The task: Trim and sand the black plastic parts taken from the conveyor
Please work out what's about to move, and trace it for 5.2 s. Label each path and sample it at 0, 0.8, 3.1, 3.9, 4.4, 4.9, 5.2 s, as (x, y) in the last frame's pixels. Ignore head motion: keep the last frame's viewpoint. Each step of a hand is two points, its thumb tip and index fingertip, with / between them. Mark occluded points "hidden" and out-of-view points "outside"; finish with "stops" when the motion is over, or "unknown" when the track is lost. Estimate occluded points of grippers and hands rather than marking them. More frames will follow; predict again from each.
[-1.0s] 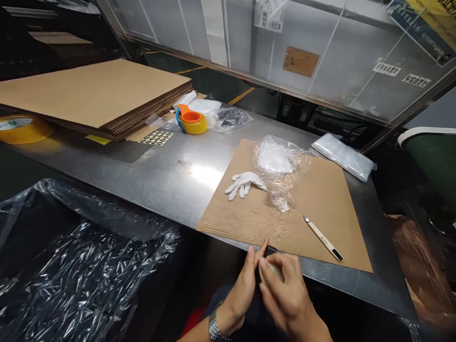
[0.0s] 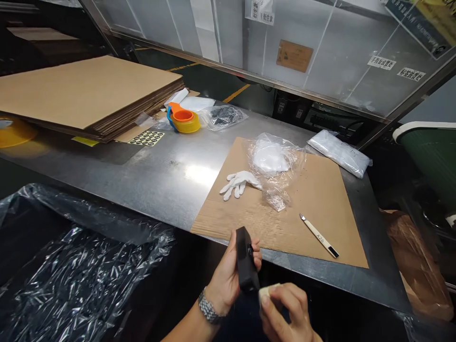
black plastic housing: (247, 259) (256, 291) (236, 259) (235, 254) (231, 252) (220, 252) (219, 253)
beige sanding block: (268, 294) (292, 226) stops
cream utility knife: (319, 236) (319, 236) hidden (247, 313) (246, 314) (245, 303) (243, 304)
left hand: (242, 234)/(257, 241) (256, 252)/(276, 311) (222, 228)/(249, 241) (220, 227)/(247, 235) (212, 230)/(240, 231) (192, 240)/(219, 225) (189, 243)/(216, 226)
right hand: (271, 303)/(263, 296) (276, 271)/(270, 261) unknown

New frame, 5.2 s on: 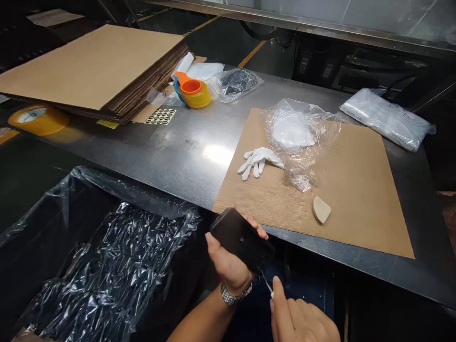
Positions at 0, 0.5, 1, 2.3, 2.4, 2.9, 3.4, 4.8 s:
black plastic housing: (242, 240) (243, 243) (251, 240) (255, 244) (256, 244) (258, 244) (258, 245) (269, 244)
cream utility knife: (273, 295) (273, 295) (287, 276) (289, 285) (290, 285) (294, 282) (290, 281) (357, 220)
left hand: (209, 229)/(237, 210) (210, 234)/(239, 213) (228, 214)/(258, 219) (234, 215)/(265, 226) (235, 216)/(267, 225) (243, 210)/(271, 227) (244, 210)/(271, 228) (260, 213)/(283, 222)
right hand: (278, 293)/(275, 281) (284, 296)/(275, 281) (302, 285)/(288, 267) (296, 292)/(292, 275) (296, 292)/(292, 275) (301, 287)/(300, 290) (297, 288)/(299, 297) (292, 288)/(283, 271)

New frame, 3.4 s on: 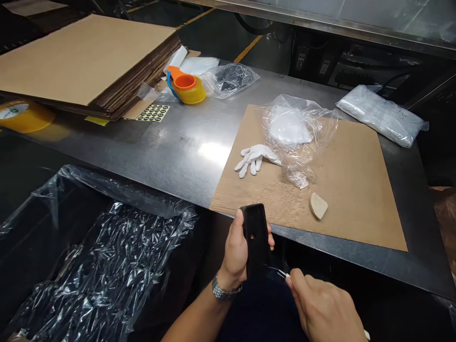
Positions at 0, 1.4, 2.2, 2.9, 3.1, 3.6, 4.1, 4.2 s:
black plastic housing: (256, 241) (267, 241) (277, 255) (282, 267) (281, 284) (281, 282) (284, 277) (279, 274)
cream utility knife: (288, 276) (352, 215) stops
left hand: (242, 207)/(269, 224) (257, 210)/(280, 219) (269, 220)/(288, 248) (282, 230)/(289, 253) (282, 237)/(304, 267) (278, 240)/(305, 281) unknown
right hand: (295, 282)/(297, 292) (290, 283)/(281, 266) (271, 305)/(268, 286) (269, 304)/(258, 302) (283, 270)/(273, 271) (296, 256)/(292, 235) (289, 277)/(294, 234) (284, 299)/(296, 237)

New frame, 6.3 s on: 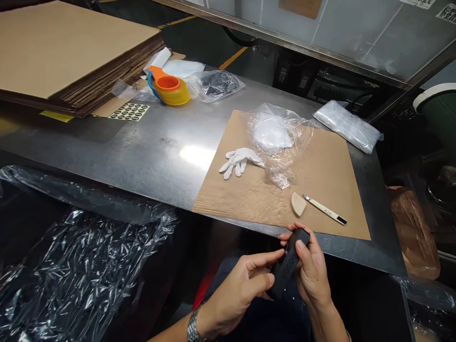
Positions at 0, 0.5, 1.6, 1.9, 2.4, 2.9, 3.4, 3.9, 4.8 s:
left hand: (279, 278)/(285, 253) (274, 287)/(286, 253) (274, 279)/(290, 258) (276, 278)/(289, 260) (277, 277)/(289, 263) (275, 277)/(286, 263) (275, 270)/(287, 264) (275, 278)/(289, 265) (279, 293)/(286, 263)
right hand: (299, 240)/(297, 225) (298, 241)/(298, 227) (296, 244)/(298, 232) (296, 245)/(299, 233) (296, 249)/(299, 235) (294, 250)/(298, 237) (295, 248)/(297, 235) (292, 250)/(296, 236) (298, 244)/(294, 234)

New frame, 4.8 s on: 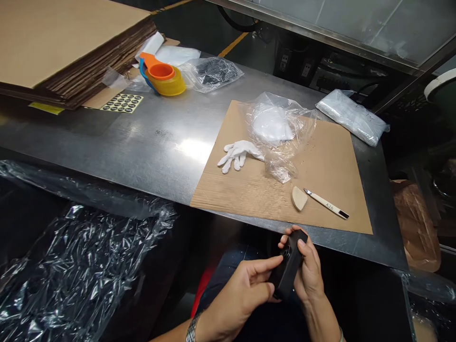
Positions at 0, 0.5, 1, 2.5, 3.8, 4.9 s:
black plastic housing: (288, 265) (288, 264) (289, 273) (287, 273) (292, 270) (268, 197)
left hand: (279, 289)/(287, 258) (283, 287)/(286, 260) (286, 284)/(284, 276) (285, 280)/(280, 278) (279, 279)/(287, 277) unknown
right hand: (299, 239)/(295, 229) (302, 243)/(299, 229) (295, 243)/(297, 233) (291, 241)/(293, 232) (301, 242)/(299, 232) (259, 178)/(262, 176)

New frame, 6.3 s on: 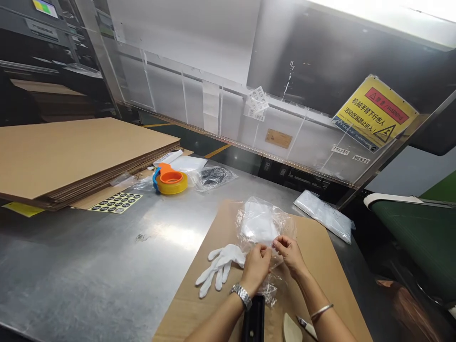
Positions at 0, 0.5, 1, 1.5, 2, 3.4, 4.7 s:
black plastic housing: (254, 321) (254, 321) (254, 321) (253, 339) outside outside outside
small clear plastic bag: hidden (265, 233) (270, 252) (233, 300) (220, 329) outside outside
left hand: (271, 245)/(272, 249) (271, 248)/(268, 246) (265, 244)/(267, 247) (224, 293)/(233, 286) (206, 335)/(213, 330) outside outside
right hand: (271, 240)/(272, 245) (290, 233)/(288, 232) (282, 261)/(282, 265) (262, 326)/(264, 320) outside outside outside

